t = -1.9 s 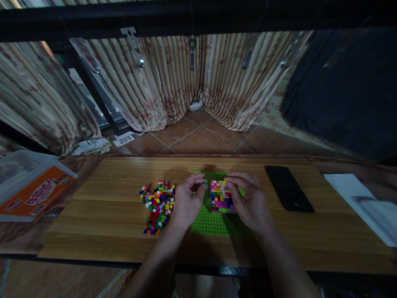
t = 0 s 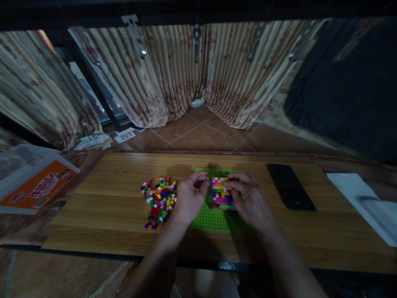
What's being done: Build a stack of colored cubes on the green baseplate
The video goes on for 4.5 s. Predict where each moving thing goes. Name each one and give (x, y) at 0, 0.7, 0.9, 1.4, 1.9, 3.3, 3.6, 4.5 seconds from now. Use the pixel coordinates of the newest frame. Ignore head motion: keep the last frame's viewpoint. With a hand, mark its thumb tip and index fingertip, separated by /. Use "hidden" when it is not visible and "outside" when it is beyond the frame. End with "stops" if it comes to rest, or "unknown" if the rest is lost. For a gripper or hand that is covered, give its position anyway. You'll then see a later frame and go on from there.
dark green cube: (207, 180) (209, 181) (209, 182) hidden hidden hidden (210, 181) (234, 184)
left hand: (208, 183)/(209, 174) (210, 184)/(212, 175) (210, 184)/(212, 176) (212, 185)/(216, 182) (213, 184)/(215, 182) (213, 185)/(215, 185) (210, 182)/(211, 176) (206, 179)/(207, 172)
right hand: (235, 187)/(221, 186) (231, 186)/(221, 185) (230, 185)/(222, 184) (225, 183)/(223, 175) (223, 184)/(221, 176) (218, 182)/(218, 180) (224, 181)/(222, 177) (234, 182)/(232, 183)

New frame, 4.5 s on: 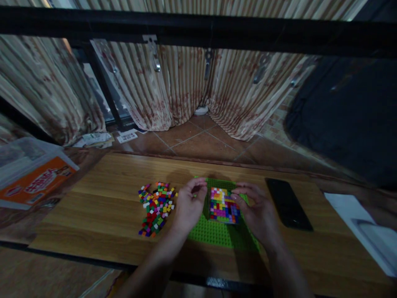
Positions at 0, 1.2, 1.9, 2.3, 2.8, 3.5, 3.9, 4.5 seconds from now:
left hand: (205, 188)/(207, 182) (222, 195)/(222, 190) (218, 191)/(219, 187) (217, 188)/(219, 188) (197, 180)/(198, 178) (156, 176)/(159, 172) (152, 193)/(158, 191) (153, 195)/(160, 195)
right hand: (233, 195)/(232, 195) (229, 195)/(227, 198) (241, 185)/(238, 188) (243, 186)/(239, 188) (217, 197)/(212, 196) (171, 214)/(167, 219) (174, 208)/(170, 212) (174, 208)/(171, 212)

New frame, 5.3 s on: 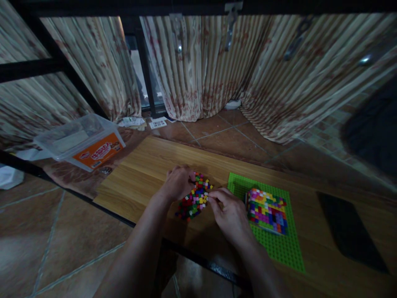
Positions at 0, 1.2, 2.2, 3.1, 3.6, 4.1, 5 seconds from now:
white cube: hidden (251, 186) (255, 186) (254, 187) (254, 188) (255, 187) (265, 193)
orange cube: hidden (253, 191) (281, 203) hidden hidden hidden hidden
left hand: (191, 185)/(195, 183) (252, 191)/(252, 190) (257, 189)/(254, 188) (255, 190)/(254, 190) (256, 190)/(255, 191) (256, 190)/(255, 190) (260, 197)/(267, 192)
right hand: (212, 198)/(207, 200) (256, 193)/(248, 190) (288, 205)/(279, 204) (290, 198)/(284, 197) (278, 195)/(274, 194) (276, 195)/(273, 195) (269, 198)/(261, 192)

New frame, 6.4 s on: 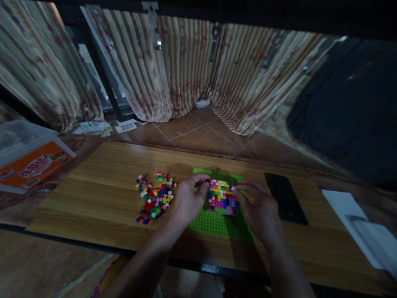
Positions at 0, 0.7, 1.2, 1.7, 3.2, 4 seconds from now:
right hand: (235, 190)/(234, 190) (233, 188)/(234, 192) (240, 185)/(239, 186) (233, 183)/(231, 183) (244, 185)/(242, 185) (236, 190)/(238, 189)

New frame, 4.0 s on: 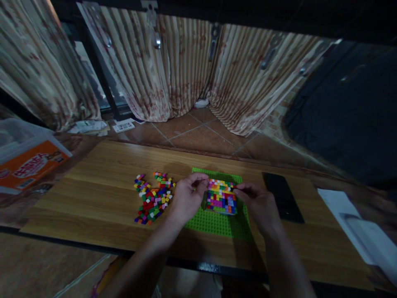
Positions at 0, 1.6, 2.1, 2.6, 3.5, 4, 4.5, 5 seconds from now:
right hand: (234, 189)/(236, 189) (186, 202)/(179, 205) (173, 197)/(165, 200) (175, 196)/(169, 199) (175, 195)/(170, 197) (175, 195)/(171, 198) (176, 194)/(171, 196) (179, 190)/(174, 184)

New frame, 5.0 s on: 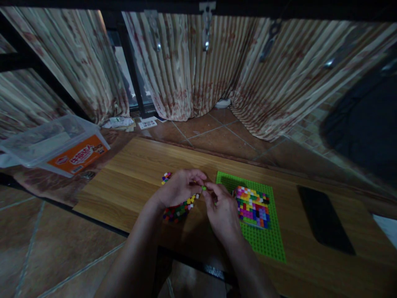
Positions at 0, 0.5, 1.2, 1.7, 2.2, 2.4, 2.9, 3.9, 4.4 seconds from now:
lime green cube: (204, 188) (222, 188) (267, 207) (266, 205) (265, 205) (264, 204) hidden hidden hidden
left hand: (204, 191)/(207, 184) (207, 190)/(210, 181) (215, 190)/(218, 188) (215, 192)/(219, 190) (216, 192)/(219, 190) (216, 193)/(219, 192) (216, 191)/(218, 191) (201, 177)/(204, 175) (196, 174)/(197, 173)
right hand: (207, 192)/(202, 185) (228, 191)/(221, 187) (271, 207)/(269, 205) (267, 205)/(268, 203) (268, 206)/(270, 204) (267, 205)/(269, 204) (275, 192)/(269, 194) (268, 195)/(267, 194) (202, 207)/(195, 207)

